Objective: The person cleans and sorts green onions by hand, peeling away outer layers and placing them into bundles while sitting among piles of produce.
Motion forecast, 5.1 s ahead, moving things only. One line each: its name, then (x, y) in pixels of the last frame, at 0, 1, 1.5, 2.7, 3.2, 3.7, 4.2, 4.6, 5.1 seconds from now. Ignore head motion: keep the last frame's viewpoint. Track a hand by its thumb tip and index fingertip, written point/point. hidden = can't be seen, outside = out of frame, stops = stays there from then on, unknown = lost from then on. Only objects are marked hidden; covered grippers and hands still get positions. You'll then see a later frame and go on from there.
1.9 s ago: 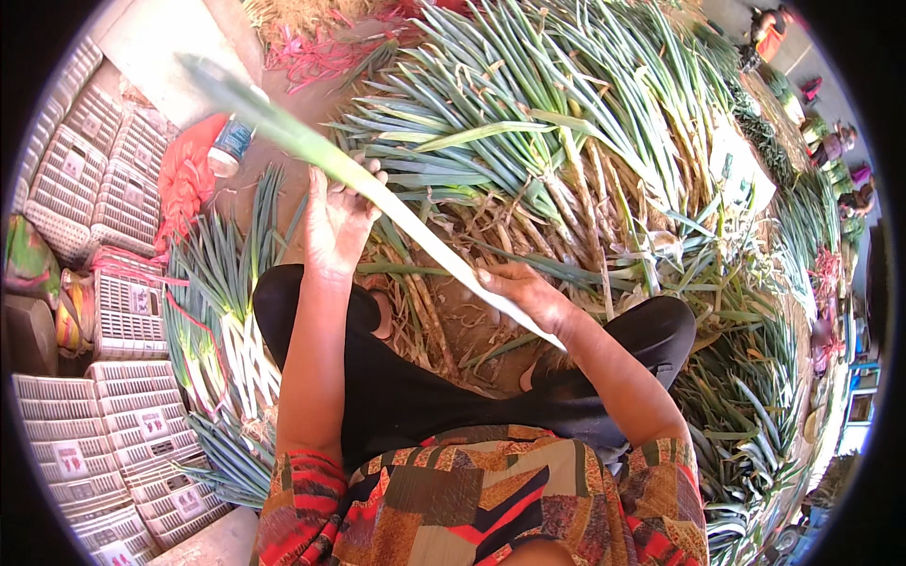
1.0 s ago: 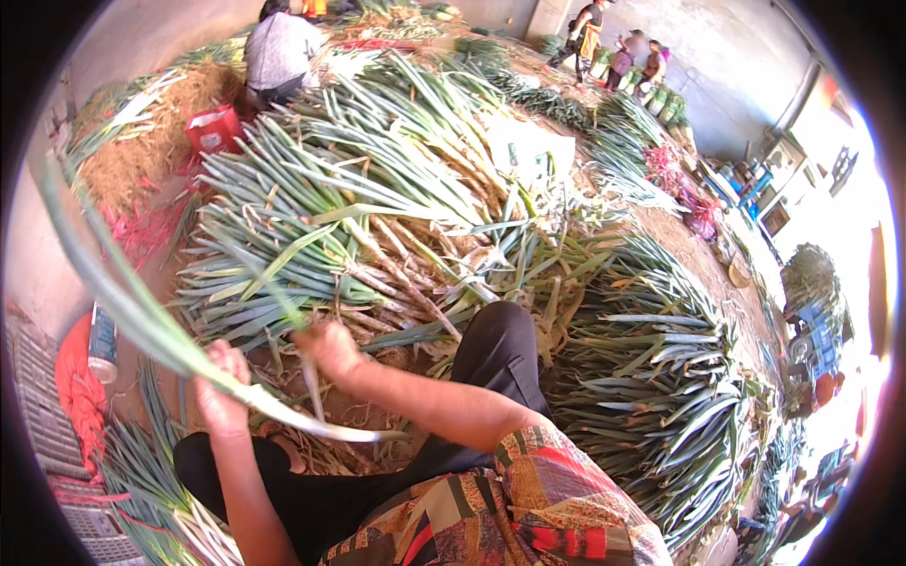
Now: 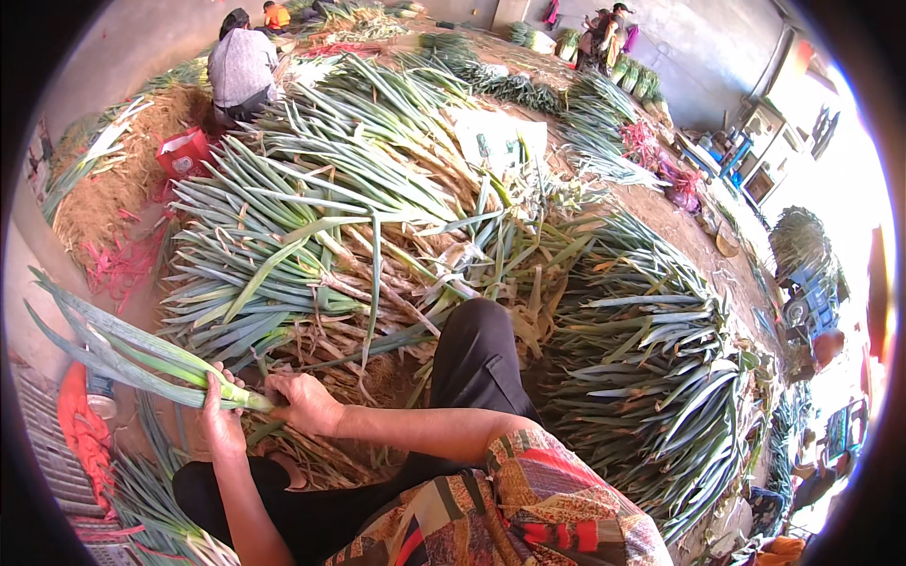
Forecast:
green onion: (234, 396) (171, 412) (217, 398) (206, 388) (178, 414) (169, 430) (180, 439) (189, 433) (227, 424)
green onion: (299, 432) (299, 432) (299, 432) (299, 432) (299, 432) (299, 432) (299, 432) (270, 421) (267, 391)
left hand: (207, 374)/(217, 364) (134, 410)/(143, 402) (148, 390)/(158, 384) (146, 410)/(158, 403) (121, 443)/(129, 438) (136, 412)/(132, 411) (149, 412)/(153, 411) (159, 404)/(167, 402) (167, 391)/(170, 397)
right hand: (277, 417)/(276, 396) (515, 273)/(524, 267) (326, 382)/(315, 362) (386, 279)/(379, 269) (505, 229)/(504, 237) (339, 391)/(335, 383) (319, 461)/(333, 441) (285, 435)/(291, 439) (314, 409)/(294, 399)

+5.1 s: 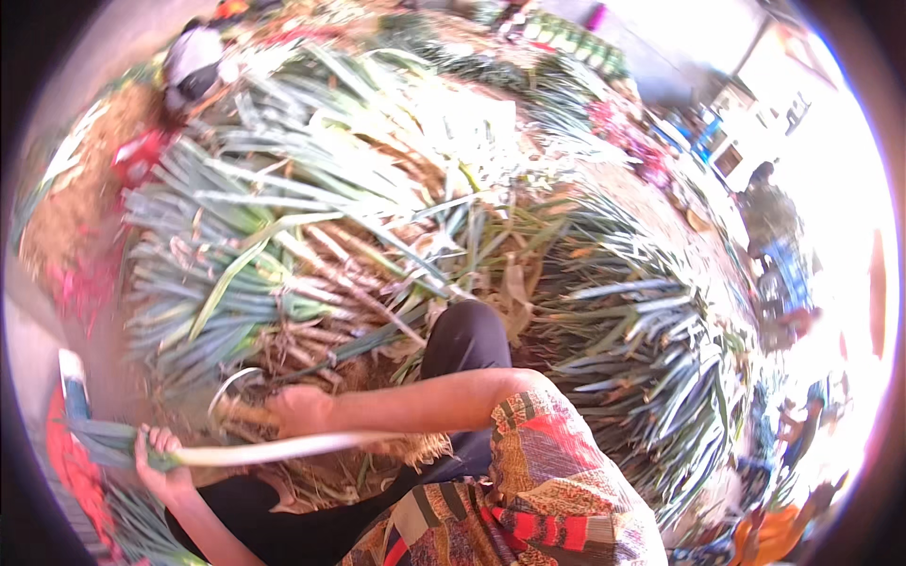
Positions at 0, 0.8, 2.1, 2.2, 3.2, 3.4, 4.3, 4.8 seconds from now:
green onion: (205, 456) (218, 358) (243, 336) (240, 337) (199, 366) (205, 356) (224, 368) (238, 375)
green onion: (241, 412) (211, 327) (259, 306) (256, 307) (215, 347) (224, 344) (228, 349) (244, 331)
left hand: (140, 429)/(144, 435) (194, 314)/(205, 305) (246, 315)/(267, 307) (242, 315)/(265, 307) (168, 348)/(180, 336) (175, 338)/(188, 331) (215, 346)/(236, 319) (226, 339)/(243, 328)
right hand: (291, 434)/(269, 424) (304, 409)/(302, 382) (310, 346)/(315, 347) (302, 351)/(310, 354) (442, 274)/(439, 284) (468, 260)/(477, 259) (283, 393)/(291, 427) (269, 369)/(272, 364)

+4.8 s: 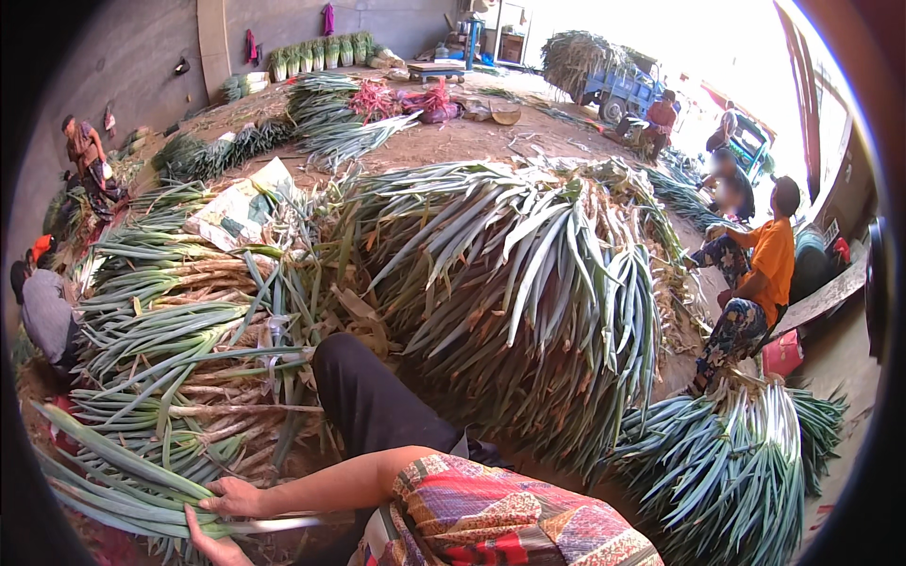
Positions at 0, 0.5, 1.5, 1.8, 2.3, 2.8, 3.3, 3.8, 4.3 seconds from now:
green onion: (212, 528) (226, 522) (207, 538) (205, 540) (217, 534) (218, 531) (202, 531) (210, 529) (238, 503)
green onion: (205, 498) (215, 487) (190, 511) (185, 517) (209, 512) (201, 508) (206, 503) (182, 514) (216, 499)
left hand: (182, 508)/(190, 495) (197, 504)/(197, 489) (161, 542)/(158, 530) (159, 551)/(156, 539) (171, 523)/(169, 515) (179, 520)/(176, 509) (180, 511)/(187, 497) (166, 549)/(167, 545) (169, 523)/(168, 518)
right hand: (205, 506)/(212, 503) (221, 488)/(225, 498) (269, 333)/(274, 345) (301, 295)/(316, 303) (233, 515)/(221, 500) (223, 508)/(219, 499) (236, 529)/(229, 517) (270, 356)/(269, 356) (248, 451)/(235, 431)

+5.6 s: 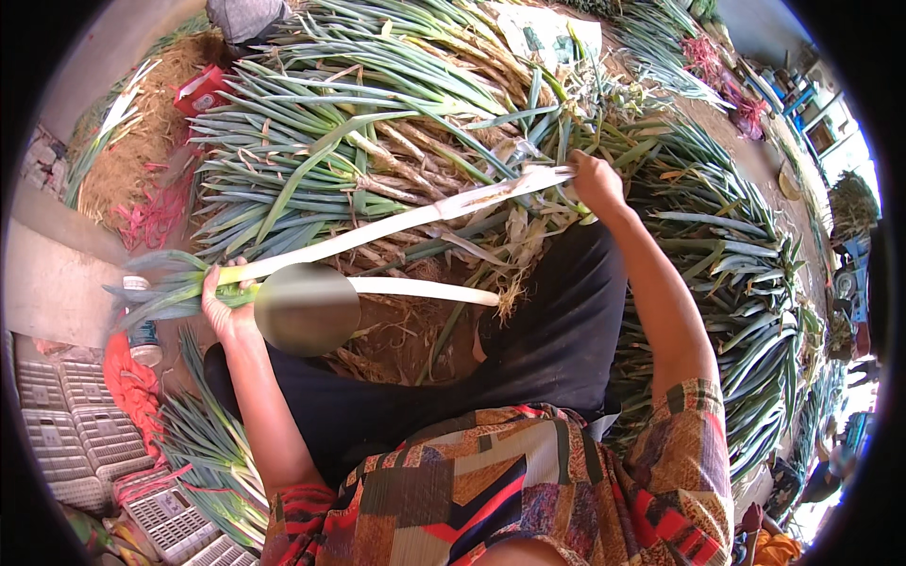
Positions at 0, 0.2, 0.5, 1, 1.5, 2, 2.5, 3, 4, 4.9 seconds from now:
green onion: (283, 287) (281, 293) (250, 319) (251, 315) (270, 318) (276, 244) (142, 276) (176, 478) hidden hidden
green onion: (297, 258) (294, 262) (243, 305) (248, 297) (264, 300) (288, 212) (153, 257) (181, 472) hidden hidden
green onion: hidden hidden hidden hidden hidden hidden hidden (274, 354) (304, 334) (350, 288)
left hand: (214, 264)/(219, 262) (215, 272)/(220, 272) (182, 308)/(188, 307) (188, 302)/(193, 303) (200, 290)/(213, 274) (308, 267)/(328, 247) (165, 283)/(176, 262) (196, 500)/(178, 504) (358, 360)/(353, 370) (451, 351)/(440, 329)
right hand: (578, 167)/(573, 164) (600, 158)/(597, 158) (657, 158)/(666, 167) (391, 233)/(403, 201) (405, 333)/(415, 325) (337, 306)/(352, 302) (391, 383)/(391, 364) (402, 337)/(408, 341) (385, 334)/(389, 337) (365, 309)/(373, 297)

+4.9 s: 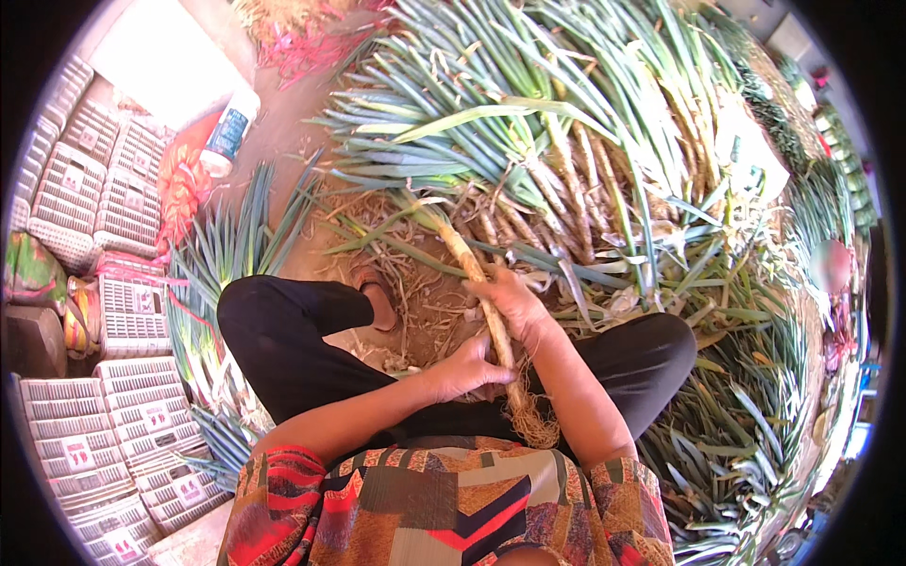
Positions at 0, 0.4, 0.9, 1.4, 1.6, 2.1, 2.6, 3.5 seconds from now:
green onion: (460, 252) (558, 272) (663, 271) (703, 368) (694, 350) (606, 186) (602, 198) (364, 131)
left hand: (514, 377)/(517, 350) (493, 302)/(502, 300) (666, 152)/(665, 159) (722, 275)/(716, 273) (703, 253)/(703, 261) (521, 81)/(533, 88) (514, 122)/(525, 124) (276, 130)/(289, 129)
right hand: (466, 285)/(474, 274) (579, 369)/(582, 316) (661, 342)/(696, 321) (711, 367)/(724, 376) (701, 357)/(716, 363) (761, 375)/(758, 383) (643, 242)/(657, 243) (683, 221)/(692, 216)

